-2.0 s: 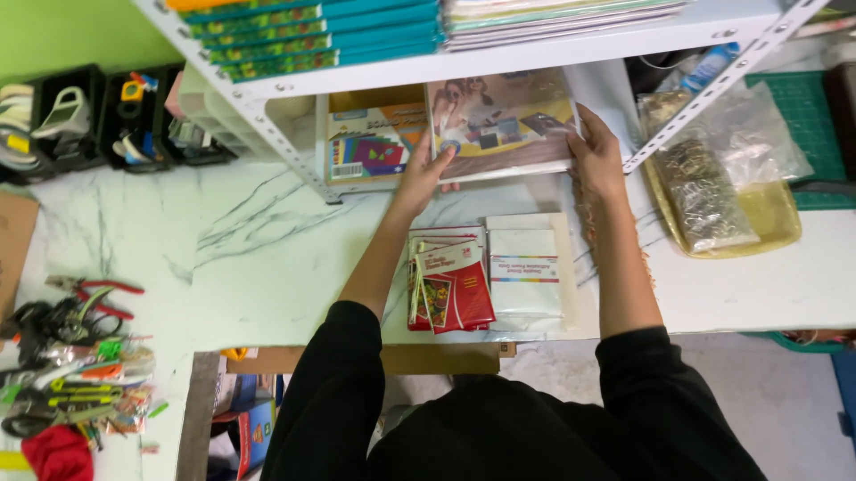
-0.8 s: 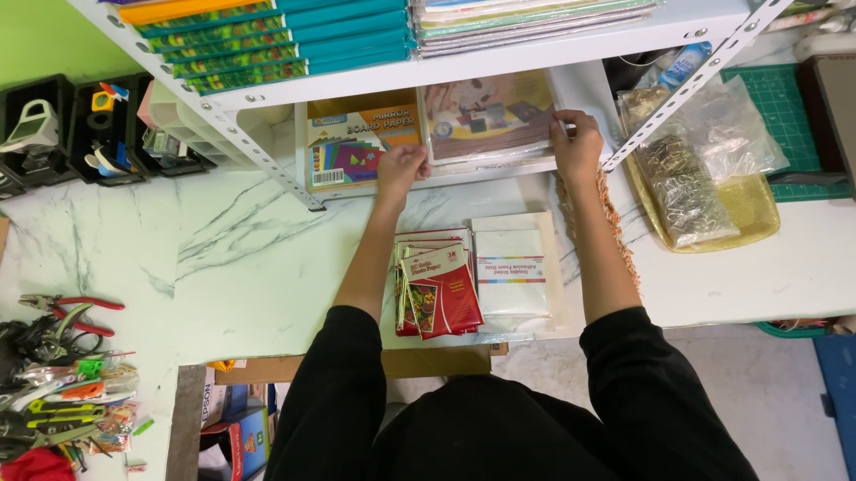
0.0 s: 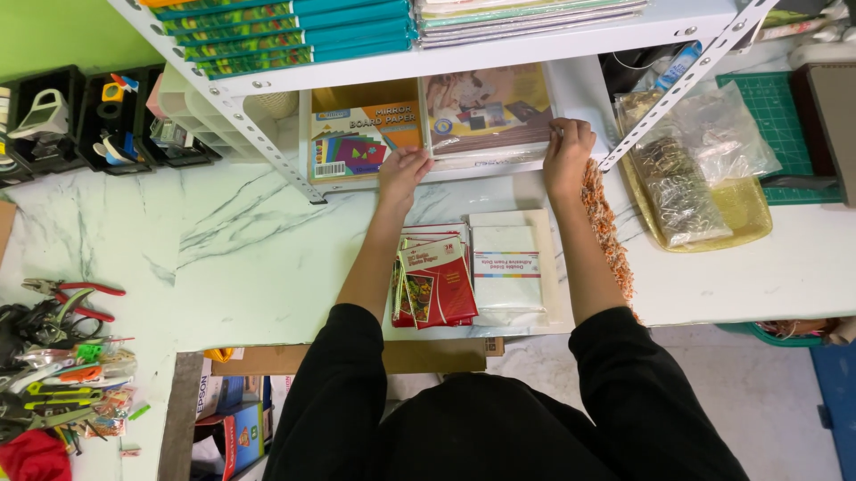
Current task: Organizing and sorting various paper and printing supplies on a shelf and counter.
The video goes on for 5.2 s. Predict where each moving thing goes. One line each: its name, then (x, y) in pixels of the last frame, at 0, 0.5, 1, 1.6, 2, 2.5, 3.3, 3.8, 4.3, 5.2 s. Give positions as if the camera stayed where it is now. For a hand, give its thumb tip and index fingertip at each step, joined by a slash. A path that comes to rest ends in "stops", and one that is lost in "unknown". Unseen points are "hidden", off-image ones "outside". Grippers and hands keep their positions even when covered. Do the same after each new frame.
left hand: (423, 154)/(416, 149) (416, 170)/(406, 162) (292, 333)/(286, 320) outside outside outside outside outside outside outside
right hand: (556, 131)/(554, 121) (529, 172)/(530, 153) (309, 334)/(290, 315) outside outside outside outside outside outside outside

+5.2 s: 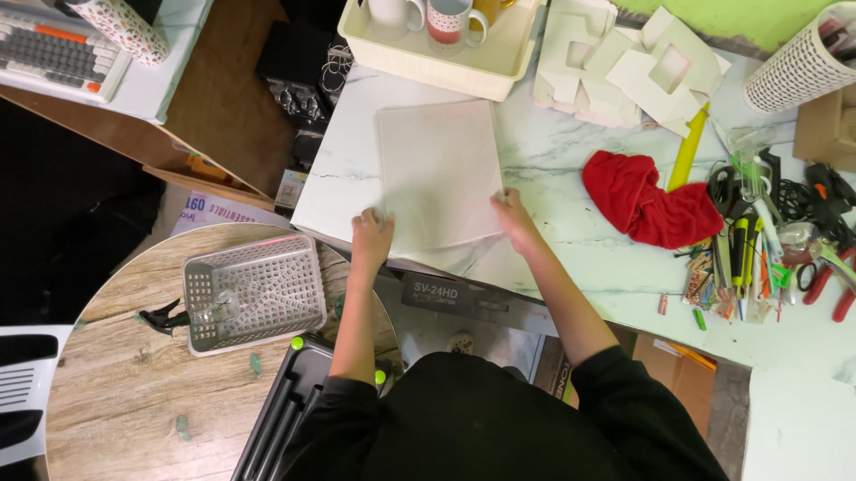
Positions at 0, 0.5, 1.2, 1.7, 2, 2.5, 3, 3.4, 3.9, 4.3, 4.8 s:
stack of large white sheets in plastic sleeves: (439, 176) (468, 183) (554, 195) (575, 196) (576, 201) (568, 202) (554, 198) (536, 202) (574, 226) (681, 366) outside
left hand: (393, 217)/(375, 214) (429, 216)/(414, 212) (492, 190)/(473, 166) (510, 172)/(481, 131) (513, 171)/(504, 143) (512, 172)/(502, 158) (482, 188)/(475, 157) (476, 212)/(469, 198) (501, 260)/(495, 247) (581, 345)/(590, 332) outside
right hand: (492, 197)/(498, 191) (520, 230)/(522, 207) (595, 217)/(607, 198) (633, 196)/(691, 166) (635, 200)/(660, 180) (631, 206)/(639, 184) (629, 199)/(630, 176) (576, 223)/(588, 234) (603, 296)/(605, 285) (677, 442)/(671, 432) outside

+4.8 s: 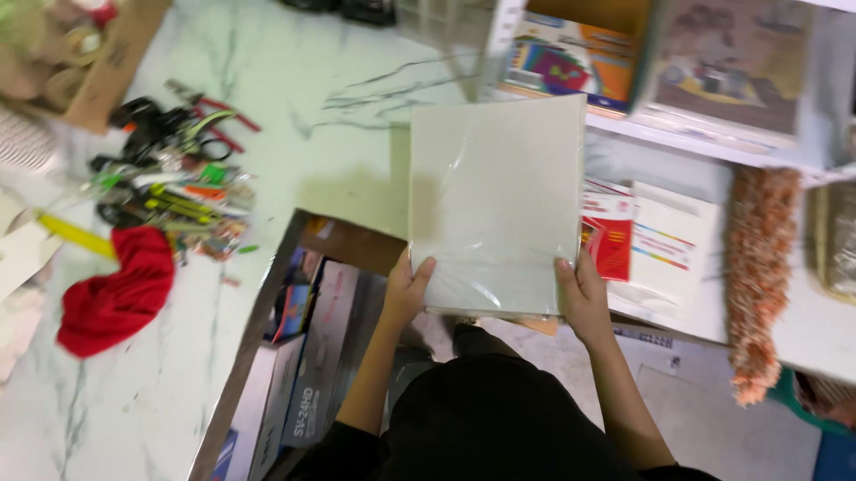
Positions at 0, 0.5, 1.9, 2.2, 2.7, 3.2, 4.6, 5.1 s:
stack of large white sheets in plastic sleeves: (495, 207) (588, 120) (555, 50) (556, 44) (552, 36) (554, 36) (550, 54) (550, 54)
left hand: (431, 261)/(429, 243) (522, 156)/(521, 150) (482, 91)/(477, 98) (482, 83)/(477, 89) (480, 80)/(475, 79) (482, 79)/(476, 81) (519, 207)/(509, 199) (569, 221)/(549, 184)
right hand: (562, 261)/(558, 244) (655, 166)/(652, 164) (607, 117)/(593, 124) (611, 117)/(592, 120) (608, 108)/(595, 103) (611, 105)/(603, 102) (617, 230)/(615, 219) (672, 246)/(717, 237)

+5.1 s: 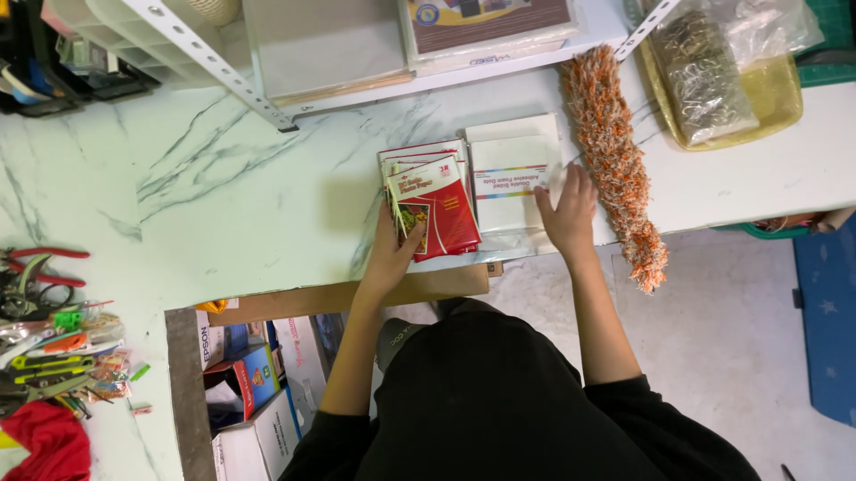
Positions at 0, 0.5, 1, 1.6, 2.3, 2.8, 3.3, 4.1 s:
pack of adhesive foam dots with rainbow label: (511, 186) (517, 188) (522, 181) (385, 207) (203, 305) (160, 303) (159, 295) (159, 295)
cream paper pack in clear plastic bag: (516, 174) (524, 177) (531, 167) (390, 185) (201, 303) (170, 294) (178, 281) (178, 281)
red cloth: (48, 441) (48, 441) (48, 441) (48, 441) (48, 441) (48, 441) (36, 466) (190, 278)
left hand: (421, 224)/(391, 192) (429, 227)/(396, 195) (429, 231)/(401, 205) (364, 253)/(358, 230) (206, 342)/(191, 335) (167, 337)/(150, 323) outside (107, 373)/(81, 352)
right hand: (538, 190)/(573, 163) (535, 196)/(553, 187) (545, 188)/(557, 164) (410, 205)/(417, 167) (225, 285)/(227, 266) (173, 282)/(151, 254) (47, 447)/(1, 433) (105, 313)/(92, 282)

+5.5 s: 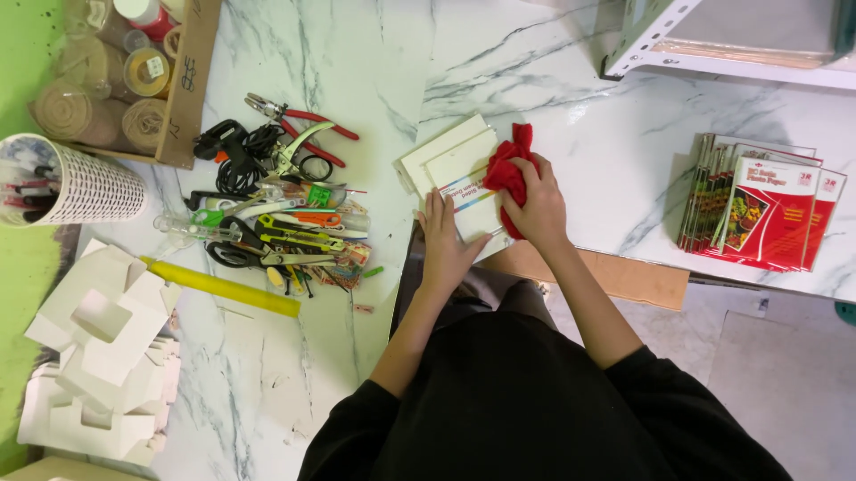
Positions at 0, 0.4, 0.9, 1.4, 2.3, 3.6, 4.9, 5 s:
pack of adhesive foam dots with rainbow label: (471, 194) (474, 188) (568, 210) (656, 166) (702, 153) stops
cream paper pack in clear plastic bag: (444, 171) (444, 171) (444, 171) (444, 171) (471, 181) (504, 189) (567, 176) (572, 178)
red cloth: (510, 174) (516, 179) (614, 187) (626, 220) (487, 207) (592, 150) (497, 149) (497, 149)
left hand: (486, 236)/(447, 195) (472, 210)/(462, 191) (530, 210)/(544, 205) (589, 167)/(595, 154) (453, 231)/(435, 212) (470, 199)/(474, 187) (526, 184)/(525, 162) (530, 184)/(529, 162)
right hand: (501, 193)/(514, 159) (510, 189)/(524, 160) (612, 198)/(631, 162) (630, 247)/(632, 210) (497, 246)/(474, 221) (590, 140)/(562, 128) (621, 170)/(628, 132) (625, 177)/(633, 139)

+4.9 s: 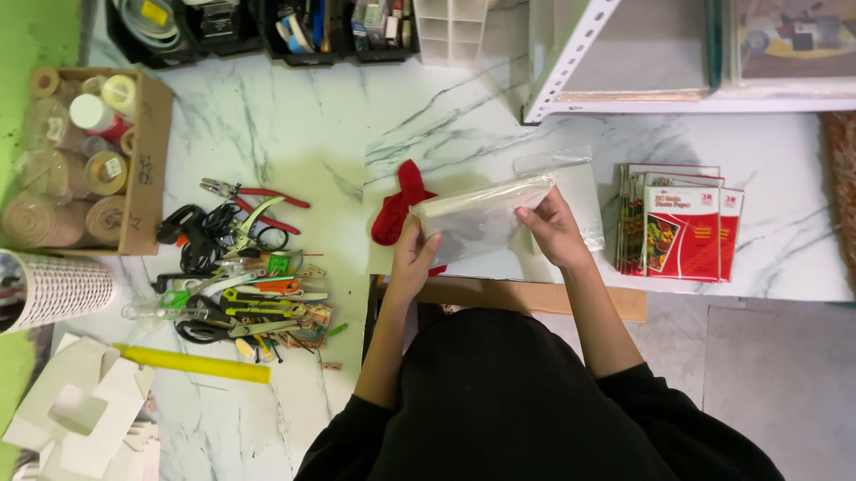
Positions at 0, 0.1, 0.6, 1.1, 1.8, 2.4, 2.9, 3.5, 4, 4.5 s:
cream paper pack in clear plastic bag: (481, 219) (485, 221) (494, 220) (495, 221) (489, 229) (497, 236) (490, 235) stops
left hand: (438, 234)/(436, 213) (440, 234)/(440, 213) (456, 231)/(453, 205) (446, 224)/(434, 197) (428, 234)/(425, 227) (431, 237)/(434, 232) (428, 241)/(423, 236) (424, 235)/(427, 227) (420, 235)/(421, 231) (423, 229)/(418, 224)
right hand: (520, 211)/(523, 176) (526, 217)/(528, 182) (545, 222)/(552, 162) (537, 215)/(553, 191) (554, 221)/(551, 207) (564, 224)/(564, 214) (565, 217)/(562, 203) (566, 217)/(563, 207) (562, 218)/(565, 212) (552, 207)/(557, 201)

